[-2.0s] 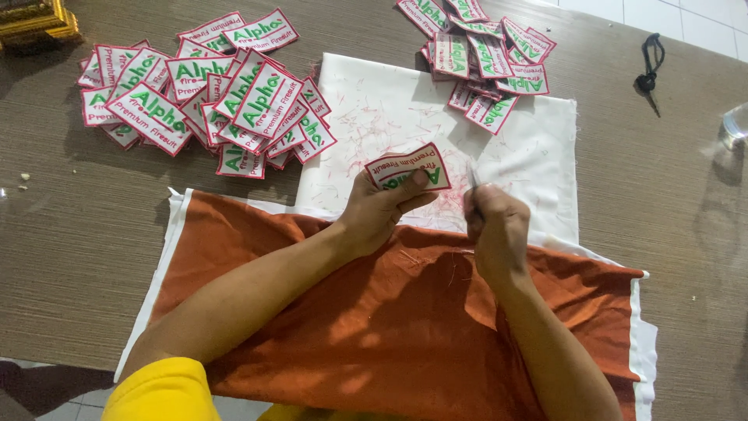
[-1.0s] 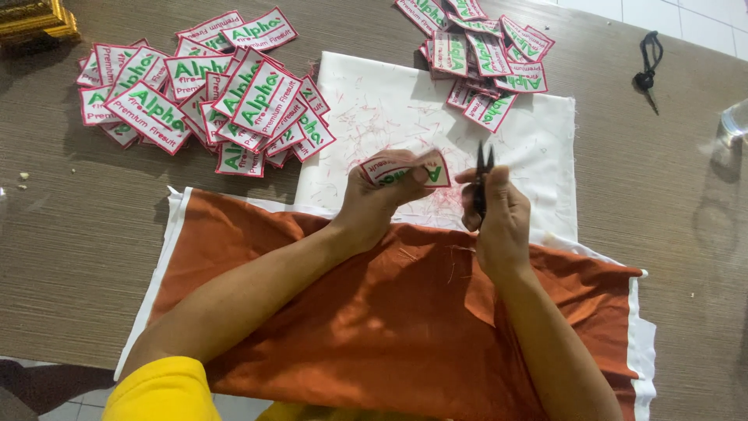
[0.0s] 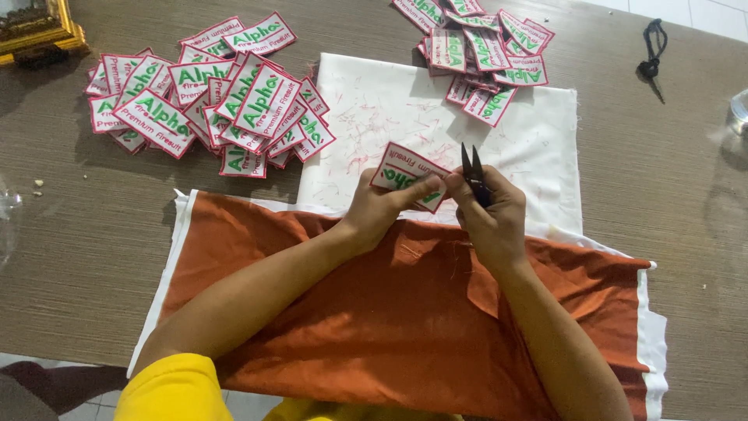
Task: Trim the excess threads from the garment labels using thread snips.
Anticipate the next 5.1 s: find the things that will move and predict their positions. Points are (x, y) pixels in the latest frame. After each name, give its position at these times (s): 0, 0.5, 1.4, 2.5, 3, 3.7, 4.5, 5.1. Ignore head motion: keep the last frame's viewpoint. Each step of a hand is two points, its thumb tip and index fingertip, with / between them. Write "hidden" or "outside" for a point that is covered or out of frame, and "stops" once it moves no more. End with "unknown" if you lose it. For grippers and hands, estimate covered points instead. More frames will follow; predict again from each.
black thread snips: (475, 175) (462, 178) (447, 181) (477, 176) (485, 181) (487, 172) stops
red-bordered Alpha label: (411, 177) (396, 165) (393, 163) (421, 170) (429, 209) (439, 206) (424, 176) (417, 169)
left hand: (441, 184)/(431, 177) (425, 185)/(419, 177) (424, 182)/(416, 172) (394, 150)/(422, 169) (435, 190)/(439, 170) (436, 191)/(436, 179) (409, 167)/(408, 157) (402, 160)/(400, 150)
right hand: (453, 177)/(453, 180) (471, 171)/(451, 193) (453, 175)/(450, 211) (456, 176)/(451, 189) (461, 174)/(459, 182) (470, 170)/(459, 188) (457, 176)/(458, 181) (459, 175)/(456, 183)

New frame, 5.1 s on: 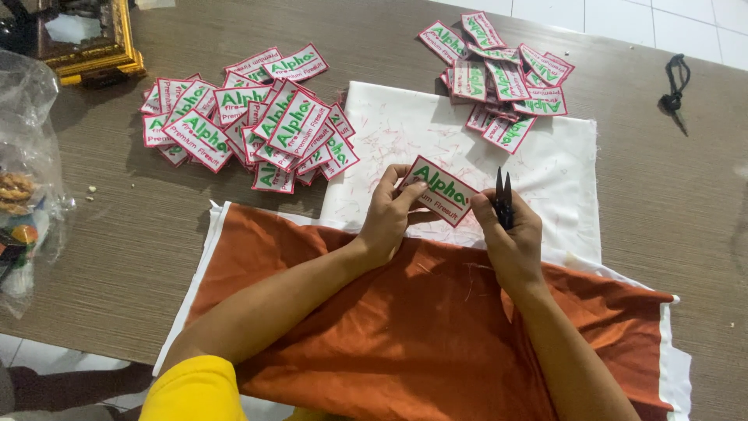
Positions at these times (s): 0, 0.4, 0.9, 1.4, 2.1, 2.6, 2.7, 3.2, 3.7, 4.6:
black thread snips: (504, 200) (503, 200) (502, 197) (508, 195) (511, 207) (530, 210) (539, 209) (525, 209) (530, 205) (547, 205)
red-bordered Alpha label: (439, 191) (442, 190) (444, 191) (449, 194) (413, 179) (290, 157) (306, 150) stops
red-bordered Alpha label: (469, 80) (469, 80) (469, 80) (469, 80) (469, 80) (469, 80) (469, 80) (469, 80) (456, 83) (493, 177)
red-bordered Alpha label: (444, 42) (444, 42) (444, 42) (444, 42) (444, 42) (444, 42) (444, 42) (444, 42) (446, 62) (445, 128)
left hand: (425, 182)/(423, 172) (426, 184)/(424, 172) (437, 189)/(438, 179) (419, 178)/(439, 182) (382, 156)/(399, 163) (280, 106)/(252, 76) (325, 107)/(301, 68) (477, 113)/(485, 84) (479, 96)/(486, 77) (493, 210)/(477, 176)
right hand: (480, 198)/(476, 206) (483, 198)/(478, 203) (485, 192)/(478, 202) (495, 190)/(483, 200) (495, 198)/(487, 205) (514, 200)/(497, 212) (522, 199)/(500, 210) (515, 198)/(493, 207) (518, 193)/(495, 202) (519, 191)/(513, 202)

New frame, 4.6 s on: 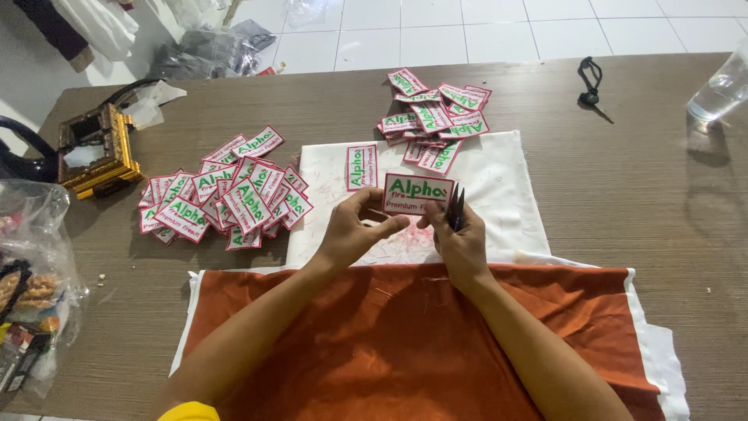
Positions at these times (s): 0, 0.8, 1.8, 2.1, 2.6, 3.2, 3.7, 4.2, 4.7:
black thread snips: (456, 208) (438, 207) (435, 220) (436, 221) (441, 218) (429, 224) (422, 229) (431, 239) (431, 249)
red-bordered Alpha label: (417, 195) (405, 218) (404, 238) (408, 239) (412, 235) (399, 251) (397, 255) (396, 259) (397, 261)
left hand: (408, 220)/(396, 197) (386, 209)/(392, 204) (400, 224)/(398, 210) (346, 191)/(343, 171) (399, 219)/(400, 213) (396, 223)/(407, 220) (397, 227)/(409, 228) (395, 233)/(403, 234) (391, 235)/(404, 236)
right hand: (429, 201)/(430, 212) (423, 206)/(439, 197) (408, 217)/(410, 225) (414, 217)/(412, 226) (418, 212)/(416, 225) (420, 227)/(433, 215) (415, 230)/(426, 224) (413, 240)/(429, 231) (411, 254)/(427, 239)

